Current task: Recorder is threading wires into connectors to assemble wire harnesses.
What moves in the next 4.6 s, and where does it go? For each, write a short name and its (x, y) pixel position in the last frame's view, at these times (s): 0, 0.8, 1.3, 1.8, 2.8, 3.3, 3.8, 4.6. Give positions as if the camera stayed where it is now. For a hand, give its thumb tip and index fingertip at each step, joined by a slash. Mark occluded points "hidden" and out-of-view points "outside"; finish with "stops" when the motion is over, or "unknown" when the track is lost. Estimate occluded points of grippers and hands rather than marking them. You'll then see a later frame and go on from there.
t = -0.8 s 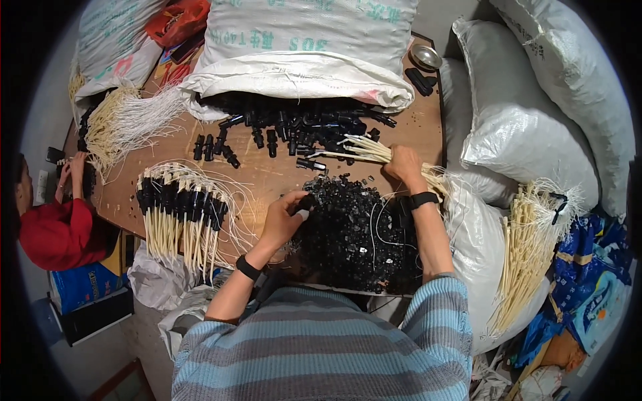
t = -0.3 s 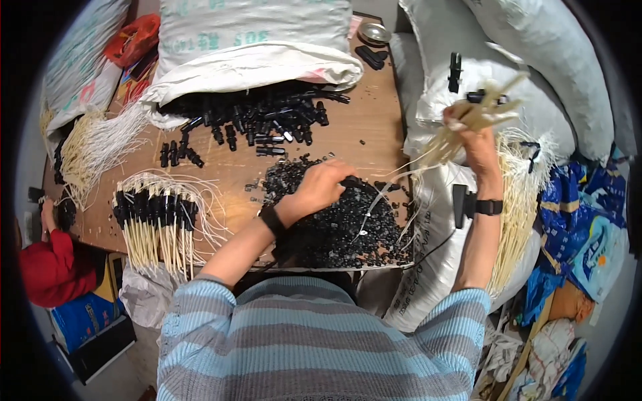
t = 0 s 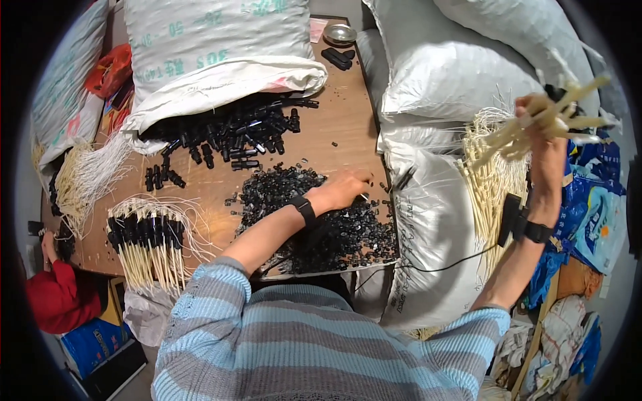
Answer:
bundle of cream sleeved wires: (532, 124) (465, 121) (337, 160) (337, 171) stops
single cream sleeved wire: hidden hidden hidden (332, 190) (289, 220) (242, 205) (245, 224) (254, 234)
black plastic connector: hidden hidden hidden (269, 204) (252, 220) (241, 213) (256, 221) (263, 233)
left hand: (352, 193)/(367, 189) (371, 209)/(389, 205) (256, 176)/(263, 160) (264, 211)/(276, 194) (248, 215)/(254, 210) (246, 216)/(245, 211) (250, 228)/(254, 210) (254, 241)/(267, 213)
right hand: (521, 114)/(521, 105) (488, 128)/(477, 107) (346, 166)/(345, 157) (345, 185)/(344, 180) (307, 218)/(300, 196) (286, 228)/(285, 223) (279, 219)/(277, 215) (271, 235)/(266, 225)

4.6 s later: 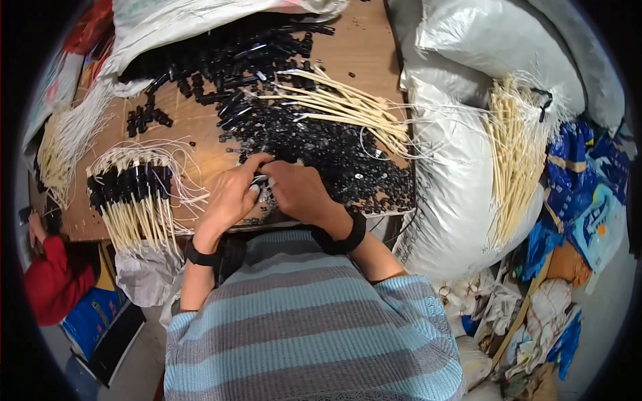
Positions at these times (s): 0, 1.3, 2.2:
single cream sleeved wire: (251, 181) hidden (167, 205)
left hand: (250, 190)/(266, 155) (246, 198)/(249, 193) (190, 153)/(189, 141)
right hand: (271, 182)/(265, 170) (276, 205)/(267, 198) (276, 173)/(272, 174)

